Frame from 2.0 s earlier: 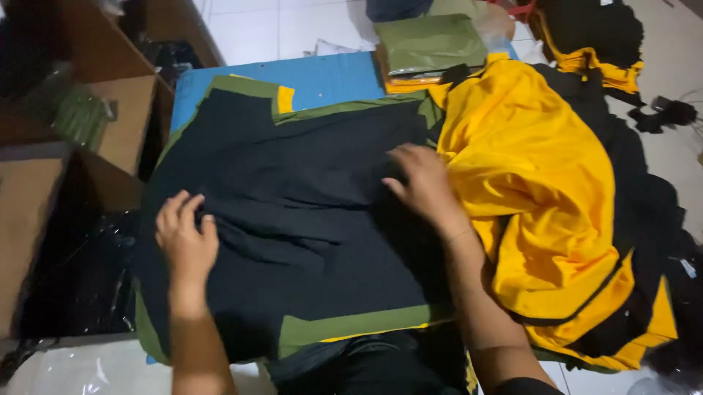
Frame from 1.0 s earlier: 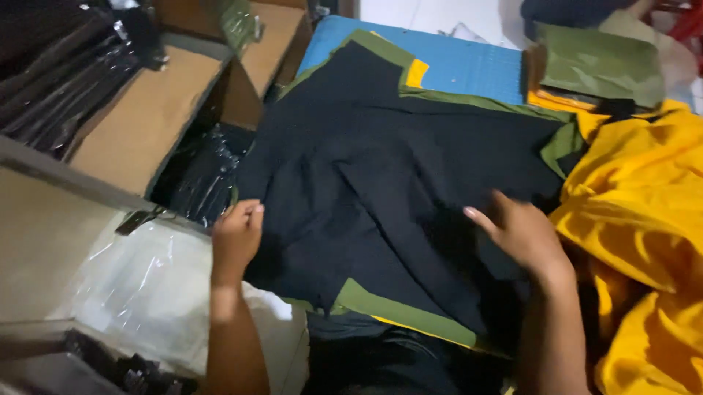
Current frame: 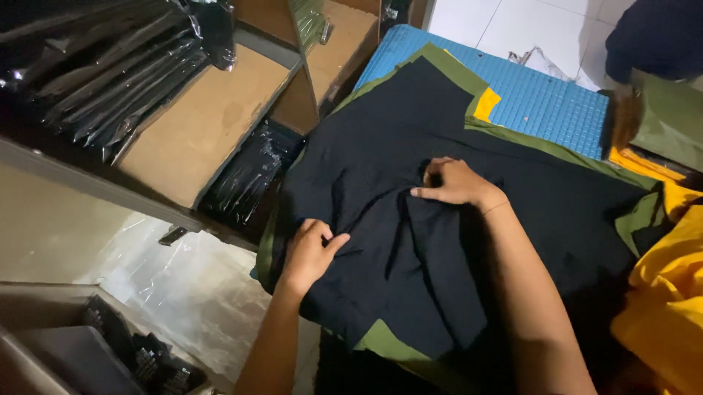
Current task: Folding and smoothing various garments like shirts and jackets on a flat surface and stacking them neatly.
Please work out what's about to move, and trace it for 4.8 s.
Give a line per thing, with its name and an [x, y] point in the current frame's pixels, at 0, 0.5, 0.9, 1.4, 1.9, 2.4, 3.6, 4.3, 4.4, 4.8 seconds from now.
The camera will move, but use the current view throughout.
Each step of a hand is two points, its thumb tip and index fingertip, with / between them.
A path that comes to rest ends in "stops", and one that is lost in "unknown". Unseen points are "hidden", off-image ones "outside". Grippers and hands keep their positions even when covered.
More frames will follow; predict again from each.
black t-shirt: [439, 236] [438, 239] [440, 240] [433, 237] [432, 233] [427, 231] [445, 227] [437, 224] [437, 222] [433, 221]
left hand: [344, 240]/[328, 241] [335, 225]/[325, 221] [314, 226]/[304, 223] [310, 224]/[305, 226] [296, 216]/[295, 222] [285, 209]/[279, 206] [363, 107]/[357, 107] [353, 110]/[347, 111] [352, 104]/[345, 102] [354, 109]/[347, 110]
right hand: [412, 194]/[429, 191] [414, 181]/[416, 168] [400, 159]/[411, 169] [397, 156]/[393, 140] [379, 135]/[384, 137] [351, 115]/[358, 99] [392, 121]/[401, 119] [438, 91]/[450, 89] [444, 63]/[448, 52] [447, 76]/[454, 72]

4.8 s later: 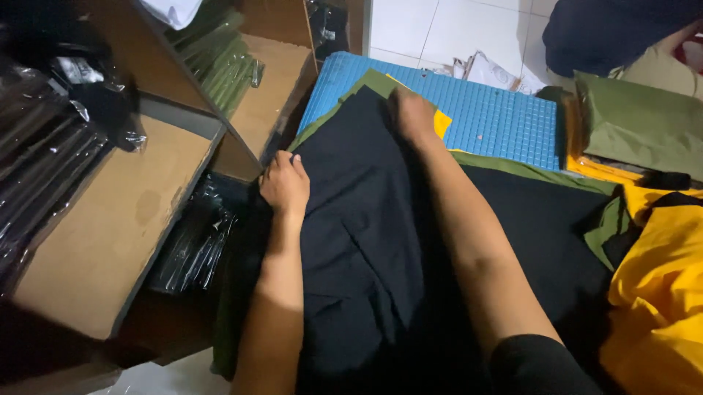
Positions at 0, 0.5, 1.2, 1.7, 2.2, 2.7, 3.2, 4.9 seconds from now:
black t-shirt: [401, 263] [403, 260] [407, 266] [411, 280] [412, 280] [403, 276] [402, 278] [417, 315]
left hand: [297, 159]/[289, 161] [298, 161]/[288, 163] [295, 156]/[286, 156] [355, 221]/[335, 194] [339, 213]/[315, 198] [342, 215]/[316, 198] [342, 216]/[314, 198] outside
right hand: [390, 107]/[396, 101] [400, 118]/[410, 108] [623, 222]/[648, 217] [520, 283]/[550, 263] [578, 187]/[595, 186] [555, 199]/[566, 209] [590, 180]/[623, 192] outside

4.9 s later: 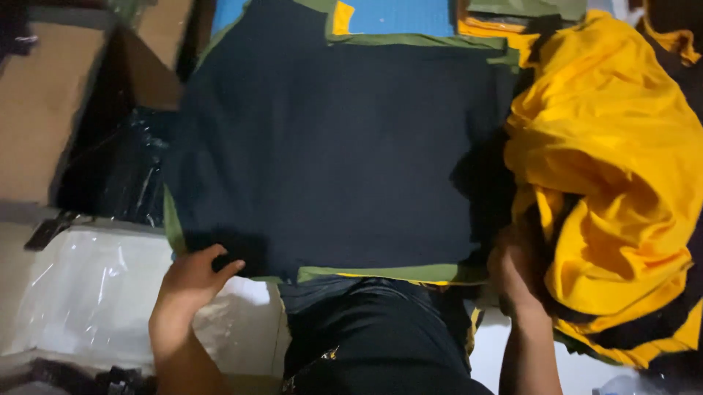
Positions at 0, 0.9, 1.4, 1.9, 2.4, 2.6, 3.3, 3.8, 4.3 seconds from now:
black t-shirt: [341, 159] [331, 156] [331, 151] [333, 153] [344, 159] [340, 156] [337, 161] [332, 152] [330, 146]
left hand: [242, 260]/[227, 260] [190, 186]/[175, 191] [193, 186]/[178, 187] [172, 175]/[163, 179] [166, 172]/[160, 182] [170, 170]/[157, 180] [320, 85]/[309, 60] [324, 79]/[310, 58] [324, 73]/[304, 54]
right hand: [523, 238]/[526, 240] [289, 129]/[298, 110] [237, 56]/[227, 40] [232, 45]/[234, 29] outside [295, 3]/outside [416, 65]/[438, 51] [468, 31]/[487, 41] [452, 59]/[469, 32]

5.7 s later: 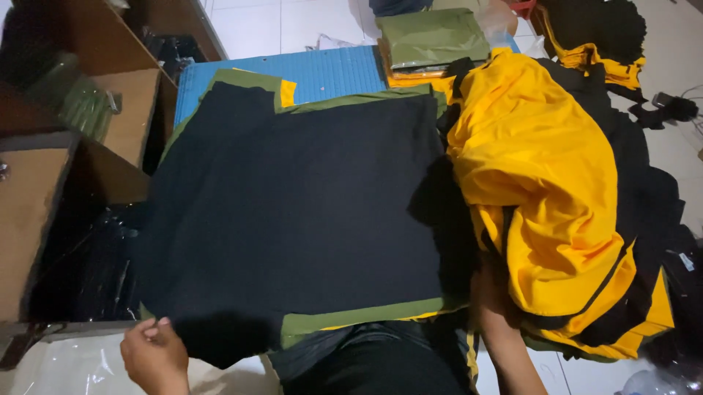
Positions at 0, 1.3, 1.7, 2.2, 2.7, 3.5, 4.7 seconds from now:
yellow t-shirt: [538, 176] [538, 176] [527, 164] [547, 156] [546, 157] [368, 189] [320, 216]
left hand: [159, 321]/[158, 328] [235, 277]/[222, 268] [431, 249]/[427, 212] [475, 223]/[462, 181] [510, 215]/[509, 175] [304, 201]/[289, 187] [206, 232]/[192, 233]
right hand: [479, 274]/[487, 244] [454, 356]/[436, 320] [516, 239]/[549, 202] [586, 232]/[612, 200] [623, 234]/[625, 210] [401, 208]/[389, 190] [402, 204]/[407, 177]

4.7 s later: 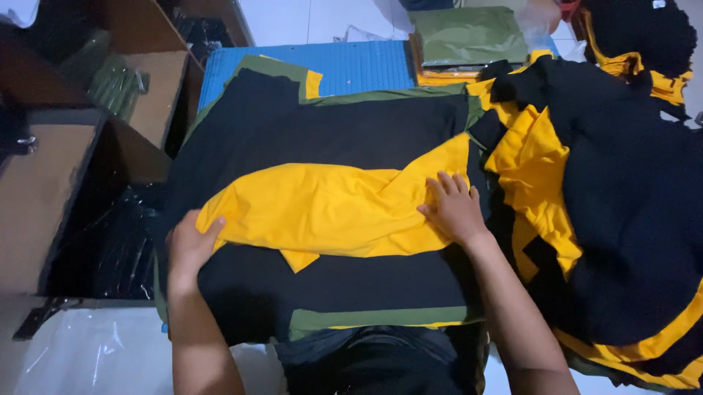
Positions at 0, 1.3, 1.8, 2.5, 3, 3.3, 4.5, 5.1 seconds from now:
yellow t-shirt: [335, 211] [323, 220] [323, 191] [319, 193] [322, 198] [324, 199] [300, 182] [311, 186]
left hand: [222, 218]/[208, 217] [158, 241]/[165, 239] [210, 213]/[200, 202] [183, 256]/[188, 252] [205, 263]/[194, 269] [198, 263]/[188, 269] [171, 148]/[157, 144] [184, 146]/[183, 145]
right hand: [422, 206]/[429, 179] [248, 201]/[242, 178] [276, 132]/[281, 112] [281, 151]/[280, 145] [280, 164]/[291, 161] [287, 176]/[285, 171] [195, 142]/[196, 133] [226, 135]/[241, 129]

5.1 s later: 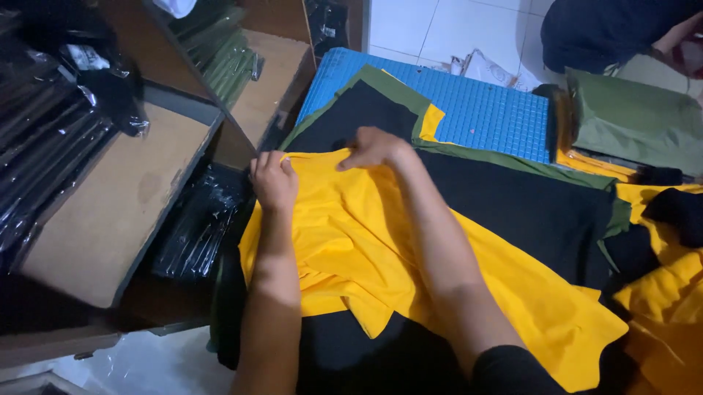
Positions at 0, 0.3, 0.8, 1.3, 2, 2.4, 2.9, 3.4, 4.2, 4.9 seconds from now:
yellow t-shirt: [406, 252] [391, 232] [394, 229] [391, 215] [396, 221] [409, 230] [412, 215] [418, 219] [430, 241] [430, 287]
left hand: [285, 161]/[285, 160] [284, 158]/[282, 158] [288, 151]/[283, 152] [283, 152]/[278, 154] [284, 152]/[280, 153] [284, 153]/[281, 155] [289, 151]/[281, 150] [297, 151]/[290, 146] [358, 324]/[362, 331] [277, 387]/[277, 388]
right hand: [335, 167]/[348, 159] [370, 99]/[373, 96] [383, 108]/[394, 100] [375, 73]/[388, 64] [486, 204]/[500, 216] [516, 247]/[504, 230] [587, 194]/[597, 178] [600, 226]/[626, 220] [565, 319]/[573, 317] outside

